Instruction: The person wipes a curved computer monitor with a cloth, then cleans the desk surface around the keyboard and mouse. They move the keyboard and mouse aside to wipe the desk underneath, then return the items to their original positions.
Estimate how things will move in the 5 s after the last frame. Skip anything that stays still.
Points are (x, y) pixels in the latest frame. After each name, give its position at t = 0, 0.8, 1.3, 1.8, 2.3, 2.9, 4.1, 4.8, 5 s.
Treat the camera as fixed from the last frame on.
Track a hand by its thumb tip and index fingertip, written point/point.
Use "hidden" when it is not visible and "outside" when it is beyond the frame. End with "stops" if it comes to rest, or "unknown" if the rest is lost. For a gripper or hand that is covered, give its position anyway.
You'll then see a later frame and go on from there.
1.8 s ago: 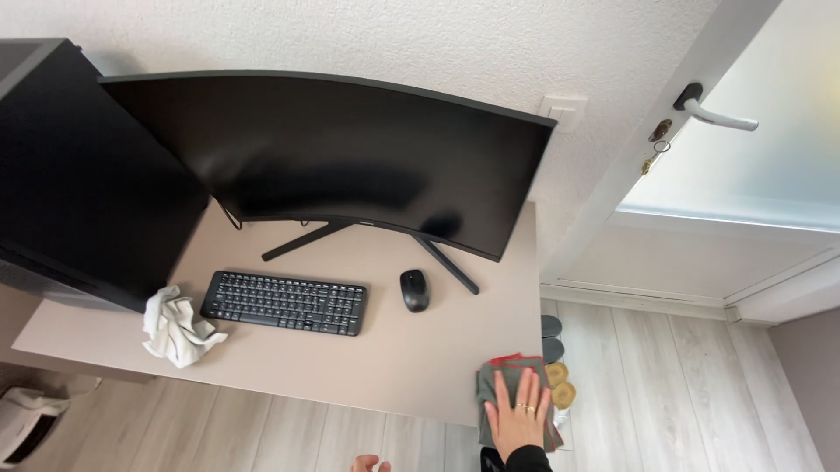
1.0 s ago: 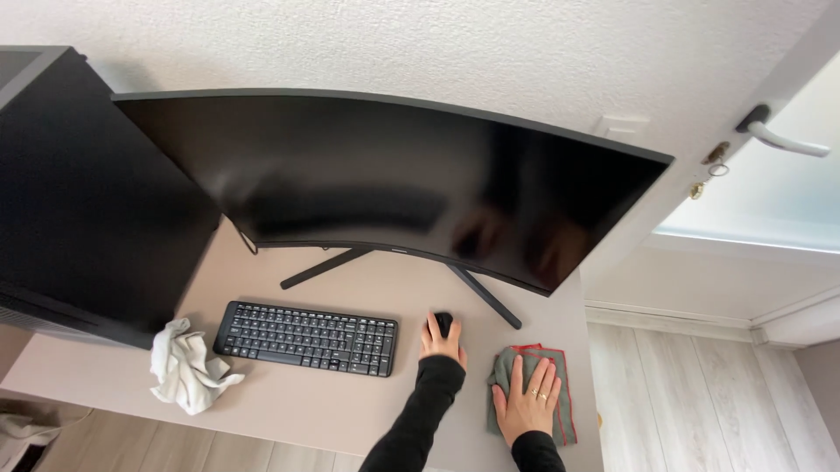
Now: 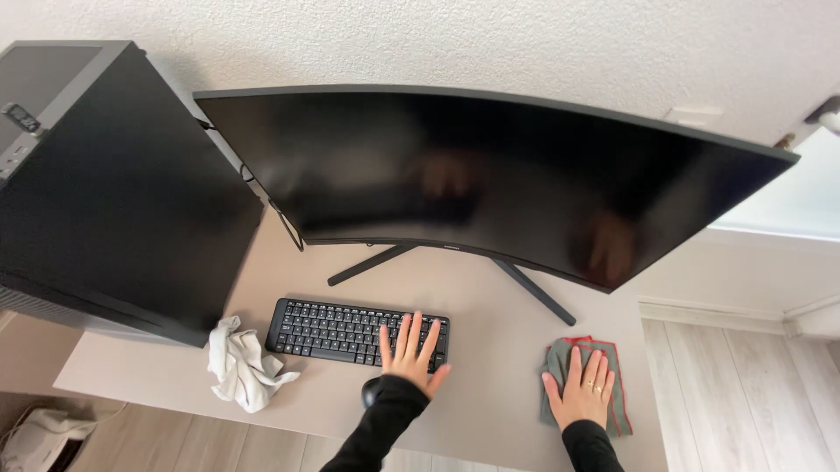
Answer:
black computer mouse: (375, 392) (375, 392) (375, 392) (375, 392) (376, 402) (378, 416) (325, 391) (307, 389) (307, 389)
black keyboard: (357, 334) (338, 347) (329, 352) (336, 352) (336, 351) (326, 354) stops
grey cloth with red trim: (584, 384) (568, 393) (538, 343) (496, 284) (484, 276) (529, 349) (434, 280) (479, 266) (451, 278)
left hand: (449, 364)/(435, 322) (429, 386)/(419, 339) (419, 408)/(412, 355) (422, 411)/(415, 353) (424, 410)/(409, 351) (371, 425)/(374, 400) (328, 398)/(323, 374) unknown
right hand: (546, 377)/(579, 350) (546, 369)/(584, 363) (510, 318)/(548, 310) (463, 265)/(482, 255) (453, 269)/(460, 250) (514, 330)/(552, 327) (403, 274)/(426, 250) (450, 241)/(459, 229) (420, 262)/(432, 245)

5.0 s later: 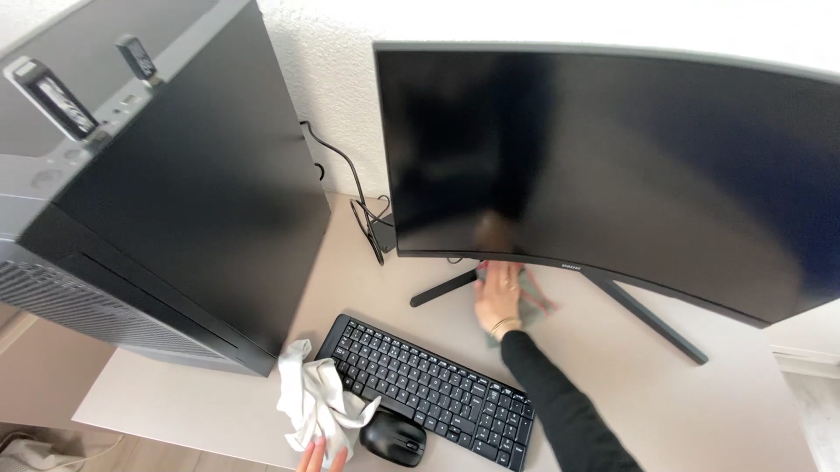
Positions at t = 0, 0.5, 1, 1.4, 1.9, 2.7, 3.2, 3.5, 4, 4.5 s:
black computer mouse: (392, 437) (392, 437) (392, 437) (392, 437) (392, 437) (384, 431) (259, 425) (215, 405) (205, 405) (205, 405)
grey cloth with red trim: (513, 299) (464, 314) (470, 319) (496, 327) (505, 322) (511, 317) stops
white cloth: (322, 404) (322, 404) (282, 394) (372, 427) (489, 470) outside outside (240, 471) outside (417, 459)
left hand: (356, 459)/(354, 435) (448, 451)/(421, 387) (290, 439)/(274, 419) outside (505, 425)/(508, 380) (414, 457)/(384, 413) (294, 434)/(235, 419) (249, 417)/(192, 400) (397, 455)/(375, 431) (402, 427)/(394, 406)
right hand: (478, 281)/(490, 262) (438, 320)/(435, 286) (455, 332)/(431, 309) (484, 338)/(459, 312) (484, 328)/(484, 296) (478, 343)/(472, 309) (472, 382)/(475, 332) (489, 384)/(493, 349) (521, 385)/(512, 373) (533, 441)/(504, 396)

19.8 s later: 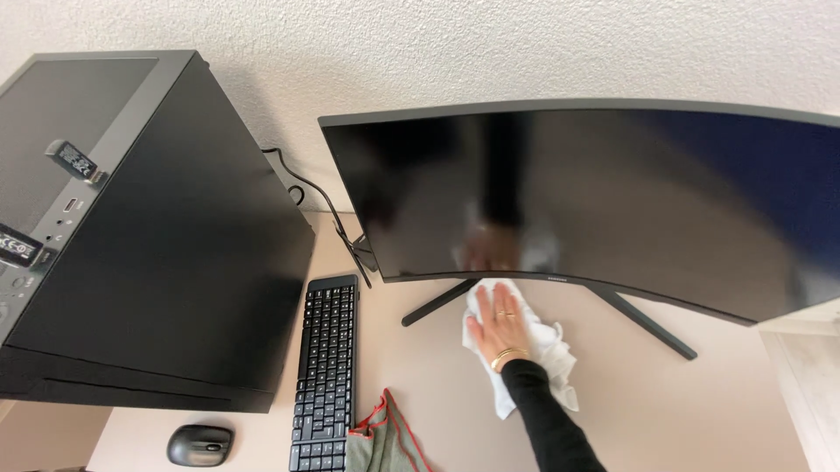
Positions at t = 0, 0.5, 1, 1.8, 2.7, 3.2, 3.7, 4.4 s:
black computer mouse: (199, 446) (199, 446) (199, 446) (205, 426) (267, 452) (386, 471) outside hidden
white cloth: (520, 346) (464, 411) (658, 467) outside (470, 443) outside outside outside
right hand: (470, 319)/(481, 289) (417, 395)/(416, 362) (622, 431)/(633, 396) (661, 451)/(690, 430) (435, 427)/(422, 396) outside/(442, 453) outside outside

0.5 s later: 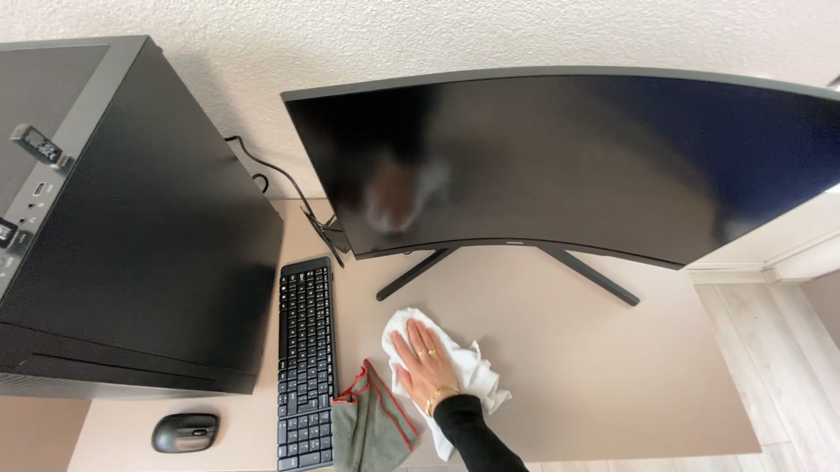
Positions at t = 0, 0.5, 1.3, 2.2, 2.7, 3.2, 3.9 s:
black computer mouse: (185, 433) (185, 433) (187, 420) (255, 431) (372, 434) (429, 433) hidden
white cloth: (441, 374) (612, 401) (634, 416) (449, 402) (471, 436) outside outside
right hand: (396, 364)/(393, 334) (582, 376)/(589, 343) (616, 389)/(638, 368) (415, 393)/(401, 365) (438, 445)/(424, 413) (502, 462)/(482, 418) outside

